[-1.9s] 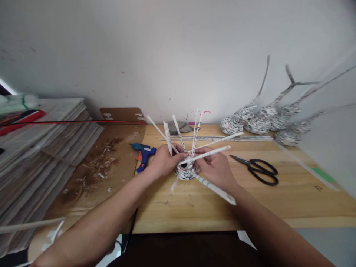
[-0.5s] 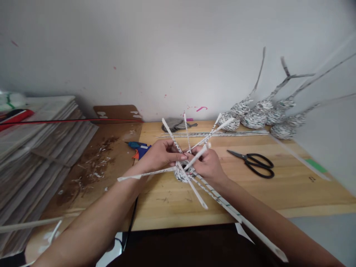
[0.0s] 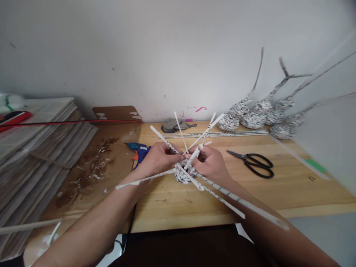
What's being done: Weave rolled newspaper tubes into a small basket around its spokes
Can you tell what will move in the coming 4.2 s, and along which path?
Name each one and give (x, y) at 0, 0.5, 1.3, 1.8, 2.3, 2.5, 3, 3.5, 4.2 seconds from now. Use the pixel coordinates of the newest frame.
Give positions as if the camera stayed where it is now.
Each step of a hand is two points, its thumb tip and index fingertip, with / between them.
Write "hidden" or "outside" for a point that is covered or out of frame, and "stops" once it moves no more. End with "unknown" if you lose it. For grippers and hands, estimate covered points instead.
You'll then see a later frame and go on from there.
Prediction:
right hand: (186, 156)/(189, 156) (196, 143)/(198, 147) (209, 135)/(209, 140) (197, 144)/(197, 145) (198, 158)/(192, 155) (201, 158)/(195, 159) (199, 163)/(197, 166) (191, 161)/(193, 162) (192, 161)/(194, 158)

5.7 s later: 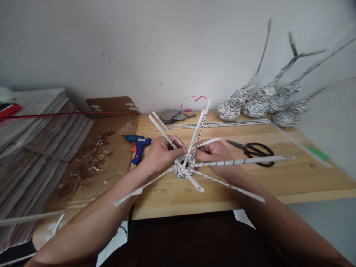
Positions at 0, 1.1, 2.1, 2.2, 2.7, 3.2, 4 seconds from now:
woven newspaper basket with radiating spokes: (185, 165) (176, 150) (178, 154) (178, 154) stops
left hand: (191, 151)/(185, 151) (177, 137)/(174, 136) (180, 141)/(178, 140) (179, 142)/(177, 141) (178, 139)/(177, 137) (180, 138)/(178, 137) (177, 141)/(178, 142)
right hand: (190, 153)/(187, 154) (182, 143)/(182, 151) (179, 136)/(180, 144) (179, 138)/(180, 144) (178, 142)/(181, 142) (187, 131)/(190, 134) (183, 137)/(182, 138)

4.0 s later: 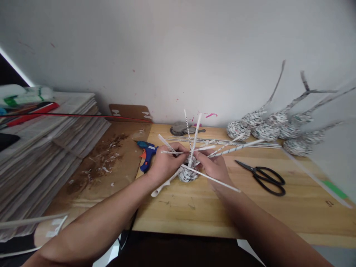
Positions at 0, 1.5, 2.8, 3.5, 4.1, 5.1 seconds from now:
left hand: (187, 155)/(188, 155) (190, 156)/(186, 154) (185, 165)/(191, 148) (186, 160)/(184, 162) (191, 157)/(184, 157) (188, 156)/(186, 153)
right hand: (194, 151)/(192, 153) (195, 160)/(196, 161) (192, 152)/(193, 158) (189, 158)/(189, 161) (191, 157)/(192, 161) (192, 156)/(191, 157)

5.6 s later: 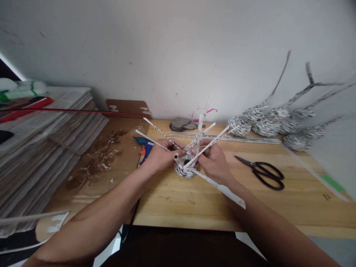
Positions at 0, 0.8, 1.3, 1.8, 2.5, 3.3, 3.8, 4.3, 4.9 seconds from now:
woven newspaper basket with radiating spokes: (186, 165) (190, 170) (188, 170) (187, 171) (186, 171) (185, 173) (184, 162) (182, 165) (183, 166)
left hand: (189, 153)/(185, 150) (191, 154)/(188, 153) (187, 154)/(190, 155) (185, 155)/(190, 156) (190, 151)/(188, 156) (187, 154)/(187, 157) (183, 144)/(178, 147) (184, 148)/(180, 148) (186, 150)/(184, 150)
right hand: (190, 150)/(197, 145) (197, 143)/(193, 144) (193, 152)/(192, 141) (192, 152)/(194, 148) (192, 154)/(196, 146) (197, 145)/(192, 149) (220, 137)/(204, 131) (193, 150)/(191, 147) (189, 151)/(191, 151)

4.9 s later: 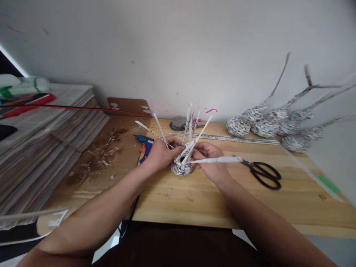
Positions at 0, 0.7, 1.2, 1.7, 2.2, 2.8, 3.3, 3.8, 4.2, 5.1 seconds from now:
woven newspaper basket with radiating spokes: (182, 164) (184, 165) (184, 162) (184, 163) (183, 164) (182, 165) (180, 173) (182, 167) stops
left hand: (186, 148)/(183, 149) (188, 150)/(185, 151) (185, 144)/(181, 145) (181, 147)/(186, 149) (179, 148)/(187, 151) (178, 149)/(187, 152) (187, 148)/(182, 151) (187, 151)/(184, 154) (187, 148)/(183, 155) (186, 148)/(184, 149)
right hand: (189, 149)/(190, 150) (197, 148)/(195, 146) (198, 142)/(206, 131) (188, 149)/(189, 151) (188, 151)/(190, 153) (190, 151)/(189, 152) (188, 157)/(189, 158) (189, 156)/(192, 154) (189, 155)/(189, 154) (191, 152)/(192, 145)

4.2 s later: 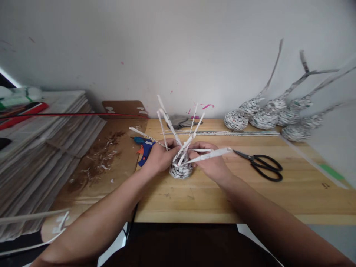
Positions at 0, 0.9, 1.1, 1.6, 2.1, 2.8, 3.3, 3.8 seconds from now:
woven newspaper basket with radiating spokes: (181, 167) (183, 165) (182, 166) (184, 171) (186, 174) (184, 173) (183, 174) (179, 174)
right hand: (187, 153)/(187, 152) (188, 150)/(189, 143) (190, 150)/(188, 145) (190, 151)/(184, 145) (190, 153)/(185, 147) (192, 154)/(188, 148) (194, 155)/(190, 147) (200, 151)/(196, 146)

